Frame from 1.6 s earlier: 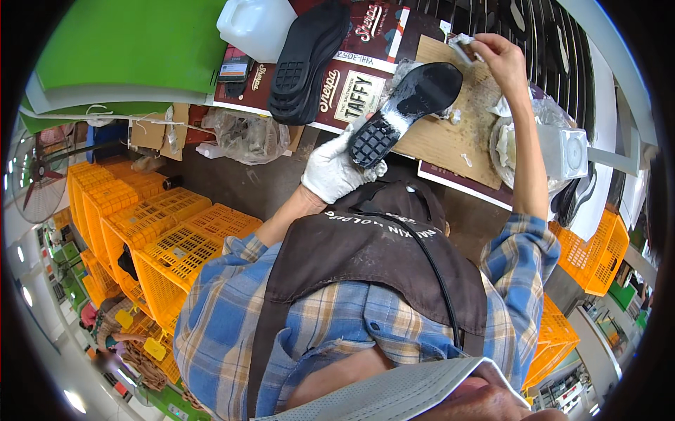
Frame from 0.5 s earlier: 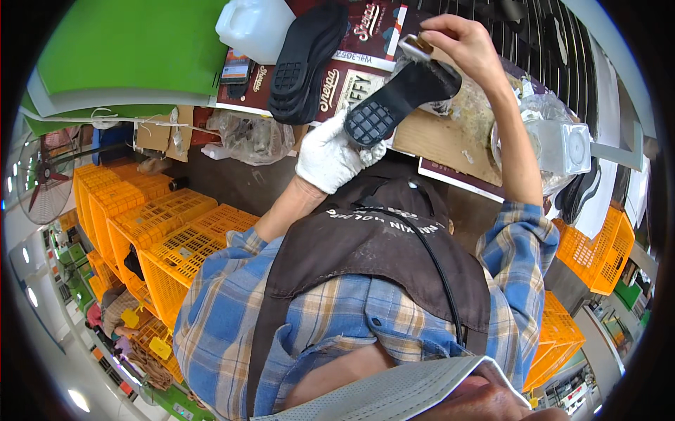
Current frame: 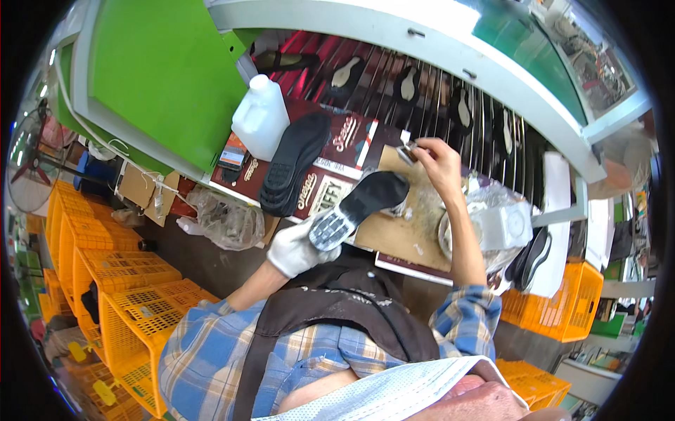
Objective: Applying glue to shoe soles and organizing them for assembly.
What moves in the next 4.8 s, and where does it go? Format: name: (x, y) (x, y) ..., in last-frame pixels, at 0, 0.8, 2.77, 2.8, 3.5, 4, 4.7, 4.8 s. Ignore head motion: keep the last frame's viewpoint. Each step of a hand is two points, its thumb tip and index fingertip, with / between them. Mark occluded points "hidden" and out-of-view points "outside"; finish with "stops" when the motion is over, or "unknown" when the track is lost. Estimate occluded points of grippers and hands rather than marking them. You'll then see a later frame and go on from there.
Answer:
black shoe sole: (359, 206) (450, 8) hidden hidden hidden hidden hidden hidden
black shoe sole: (292, 154) (292, 154) (394, 221) (394, 219) (386, 221) (380, 220) (376, 219) (375, 218)
small glue brush: (407, 153) (469, 208) (476, 230) (476, 229) (392, 215) (436, 187) (424, 169) (425, 164)
left hand: (306, 217)/(332, 210) (424, 143)/(431, 148) (375, 254)/(374, 246) (375, 254)/(374, 246) (369, 262)/(379, 248) (361, 259)/(372, 243) (352, 256)/(362, 241) (351, 255)/(362, 241)
right hand: (417, 151)/(419, 143) (479, 211)/(481, 203) (482, 237)/(486, 231) (483, 236)/(486, 230) (403, 216)/(406, 206) (435, 186)/(437, 181) (431, 162)/(433, 157) (431, 162)/(432, 157)

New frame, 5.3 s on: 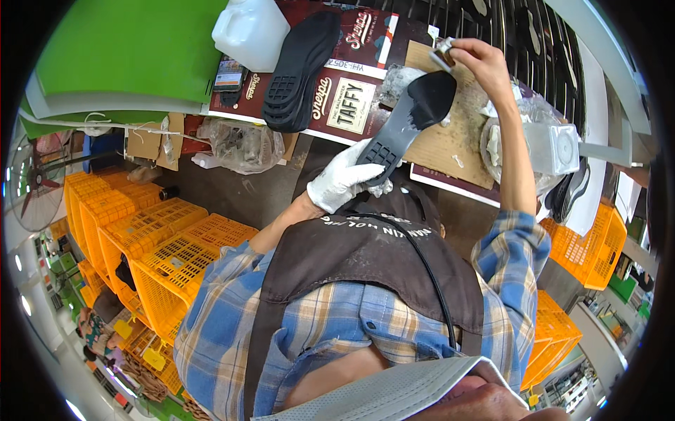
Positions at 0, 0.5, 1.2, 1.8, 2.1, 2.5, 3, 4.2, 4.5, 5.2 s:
black shoe sole: (406, 124) (403, 125) (395, 125) (395, 120) (400, 114) (402, 111) (407, 114) (415, 109) (423, 107) (423, 109)
small glue brush: (444, 57) (447, 58) (402, 110) (386, 90) (413, 59) (427, 103) (418, 96) (391, 153) (407, 111) (391, 152)
left hand: (382, 168)/(393, 151) (377, 164)/(389, 146) (379, 159)/(390, 133) (384, 162)/(393, 131) (385, 158)/(394, 127) (387, 152)/(396, 125) (372, 127)/(400, 114) (355, 102)/(401, 111) (361, 105)/(416, 114) (356, 101)/(421, 125)
right hand: (446, 57)/(443, 49) (451, 58)/(449, 52) (411, 90)/(402, 85) (398, 77)/(393, 68) (420, 67)/(418, 52) (442, 112)/(441, 96) (437, 111)/(434, 99) (406, 178)/(399, 167) (414, 134)/(407, 122) (404, 175)/(398, 164)

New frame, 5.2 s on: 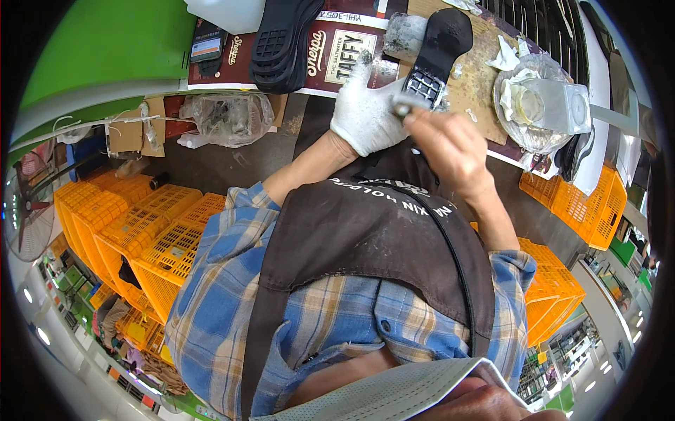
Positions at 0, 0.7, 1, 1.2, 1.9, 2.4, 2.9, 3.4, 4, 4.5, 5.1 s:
black shoe sole: (436, 60) (436, 60) (421, 64) (415, 66) (405, 69) (407, 71) (401, 66) (398, 64) (399, 65) (405, 62) (412, 66)
small glue brush: (408, 106) (479, 46) (481, 40) (458, 37) (462, 27) (444, 34) (435, 21) (423, 6) (389, 25) (420, 66) (416, 96)
left hand: (358, 53)/(433, 77) (395, 75)/(421, 71) (376, 84)/(410, 81) (363, 90)/(398, 88) (349, 91)/(374, 71) (351, 92)/(377, 74) (337, 87)/(367, 67) (331, 87)/(366, 74) (328, 79)/(368, 68) (337, 74)/(375, 65) (347, 70)/(389, 65)
right hand: (423, 132)/(418, 119) (484, 43)/(487, 36) (484, 37)/(487, 30) (479, 30)/(479, 24) (478, 21)/(478, 14) (460, 27)/(458, 19) (450, 7)/outside (428, 1)/outside (402, 12)/(396, 4) (442, 73)/(440, 59) (445, 87)/(445, 74)

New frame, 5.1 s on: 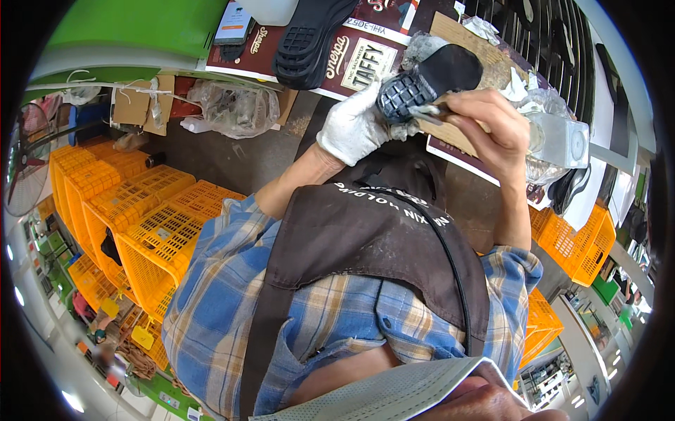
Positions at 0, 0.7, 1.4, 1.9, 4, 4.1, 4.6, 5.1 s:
black shoe sole: (427, 83) (438, 82) (442, 83) (442, 84) hidden hidden hidden hidden
black shoe sole: (310, 24) (310, 24) (310, 24) (310, 24) (310, 24) (310, 24) (310, 24) (323, 12)
small glue brush: (428, 112) (418, 141) (438, 110) (492, 72) (507, 105) (507, 111) (550, 136) (531, 132)
left hand: (366, 78)/(406, 78) (394, 88)/(424, 80) (396, 95)/(423, 83) (399, 97)/(423, 86) unknown
right hand: (456, 107)/(458, 94) (437, 154)/(437, 144) (450, 136)/(454, 128) (499, 71)/(499, 69) (523, 112)/(523, 108) (522, 116)/(525, 109) (552, 149)/(562, 143) (530, 135)/(537, 132)

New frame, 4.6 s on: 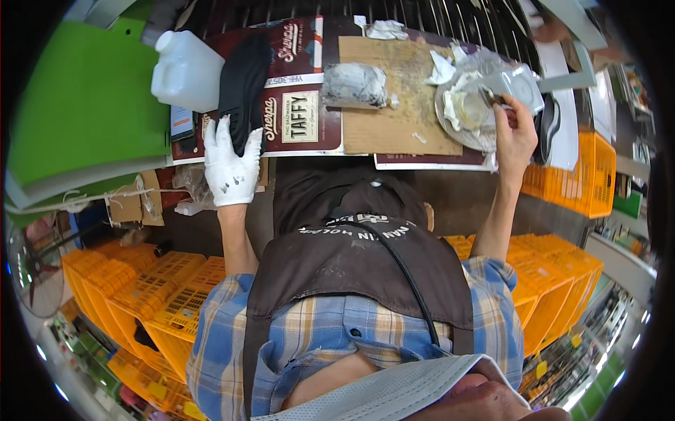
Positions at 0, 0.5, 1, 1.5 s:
black shoe sole: (243, 87) (242, 84) (236, 86) (279, 86)
small glue brush: (490, 97) (475, 102) (474, 101) (482, 108)
left hand: (258, 133)/(225, 115) (249, 124)/(225, 120) (239, 120)/(219, 112) (291, 136)/(272, 123)
right hand: (497, 108)/(504, 97) (475, 105)/(480, 100) (474, 104)/(480, 98) (483, 112)/(492, 103)

